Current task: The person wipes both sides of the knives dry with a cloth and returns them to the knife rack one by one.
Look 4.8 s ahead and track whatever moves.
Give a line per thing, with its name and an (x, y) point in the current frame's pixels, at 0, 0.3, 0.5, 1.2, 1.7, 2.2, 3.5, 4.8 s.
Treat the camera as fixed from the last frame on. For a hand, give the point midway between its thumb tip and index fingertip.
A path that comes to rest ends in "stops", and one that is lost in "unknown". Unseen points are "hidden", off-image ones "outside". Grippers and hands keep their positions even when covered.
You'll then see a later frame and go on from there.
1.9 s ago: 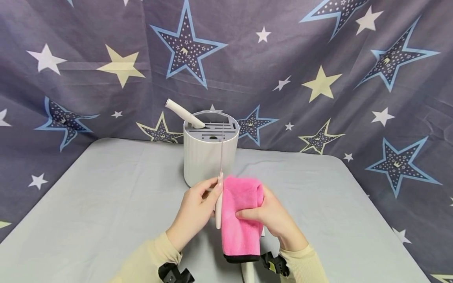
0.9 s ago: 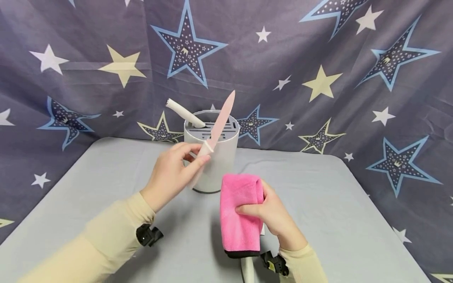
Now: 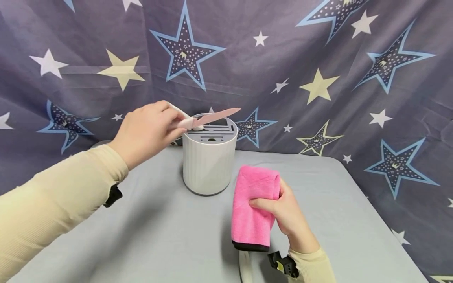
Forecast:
small pink knife: (195, 123) (193, 118) (192, 119) (202, 119) hidden hidden (212, 116) (212, 116)
pink cloth with black trim: (254, 208) (261, 204) (263, 202) (267, 199) (271, 197) (272, 196) (270, 194) (269, 198)
white cleaver: (244, 259) (244, 259) (244, 259) (244, 259) (244, 259) (244, 259) (244, 259) (236, 211)
left hand: (180, 124) (176, 115) (174, 114) (188, 112) (210, 122) (213, 126) (236, 225) (215, 218)
right hand: (247, 191) (254, 187) (257, 186) (263, 183) (266, 181) (267, 181) (264, 181) (264, 185)

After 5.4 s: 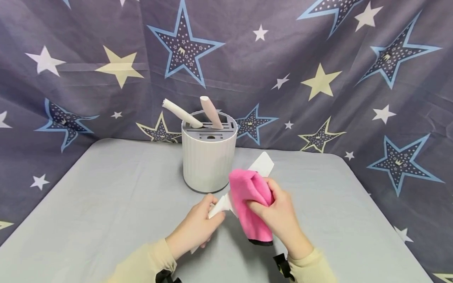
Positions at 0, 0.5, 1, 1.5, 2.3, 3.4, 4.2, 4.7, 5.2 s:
pink cloth with black trim: (251, 203) (241, 201) (242, 200) (245, 196) (258, 186) (285, 175) (268, 181) (261, 186) (255, 191)
white cleaver: (226, 203) (225, 199) (224, 198) (226, 196) (235, 195) (247, 202) (243, 198) (239, 194) (237, 192)
left hand: (217, 210) (219, 207) (218, 208) (219, 208) (217, 213) (221, 220) (220, 215) (218, 211) (218, 210)
right hand: (245, 192) (237, 193) (239, 191) (244, 188) (257, 180) (287, 172) (264, 177) (257, 181) (251, 187)

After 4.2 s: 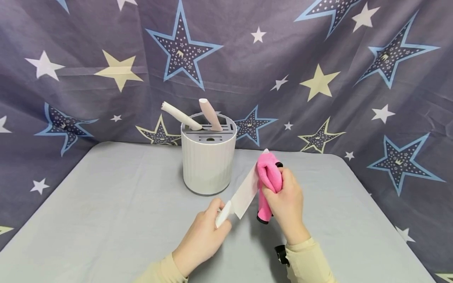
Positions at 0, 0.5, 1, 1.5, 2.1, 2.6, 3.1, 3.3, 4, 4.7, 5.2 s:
pink cloth with black trim: (268, 182) (261, 188) (255, 193) (247, 202) (244, 208) (251, 196) (259, 186) (261, 182) (272, 172) (275, 169) (268, 173)
white cleaver: (241, 200) (238, 196) (236, 194) (231, 194) (224, 201) (231, 199) (237, 199) stops
right hand: (264, 178) (257, 182) (251, 189) (243, 195) (237, 199) (247, 188) (257, 179) (259, 176) (272, 166) (276, 165) (265, 169)

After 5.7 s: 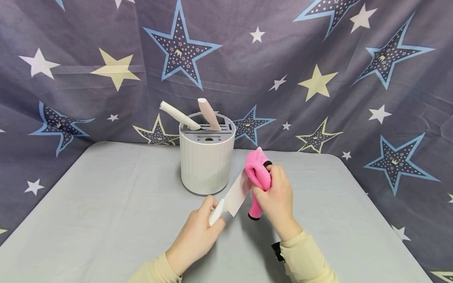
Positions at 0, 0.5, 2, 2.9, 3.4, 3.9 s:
pink cloth with black trim: (258, 178) (250, 185) (238, 211) (248, 218) (262, 211) (268, 194)
white cleaver: (235, 197) (231, 196) (239, 173) (233, 183) stops
left hand: (214, 216) (212, 214) (211, 213) (212, 211) (214, 206) (216, 205)
right hand: (255, 177) (245, 184) (229, 201) (243, 209) (255, 198) (266, 182)

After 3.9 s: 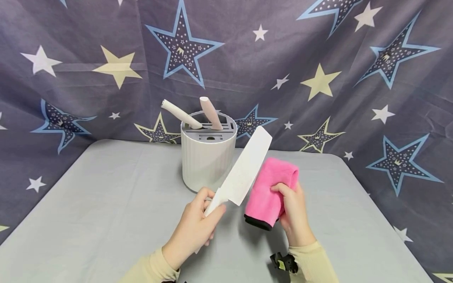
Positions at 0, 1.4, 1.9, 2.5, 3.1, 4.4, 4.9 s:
pink cloth with black trim: (270, 193) (261, 201) (269, 201) (271, 198) (271, 198) (271, 197) (277, 191)
white cleaver: (236, 184) (245, 192) (251, 197) (252, 197) (251, 195) (248, 195) (251, 198)
left hand: (218, 204) (223, 204) (227, 209) stops
right hand: (268, 181) (263, 168) (268, 171) (273, 166) (269, 163) (268, 166) (274, 165)

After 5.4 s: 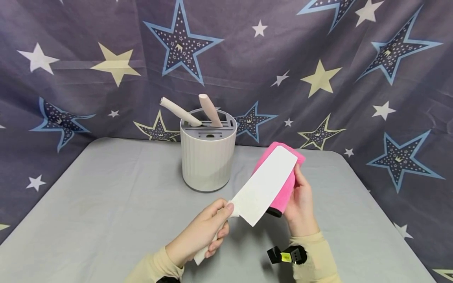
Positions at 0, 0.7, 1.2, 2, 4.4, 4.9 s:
pink cloth with black trim: (286, 186) (287, 185) (277, 191) (263, 200) (288, 187) (294, 182)
white cleaver: (255, 200) (255, 200) (252, 197) (248, 191) (257, 199) (260, 202)
right hand: (284, 161) (285, 161) (273, 162) (259, 167) (288, 161) unknown

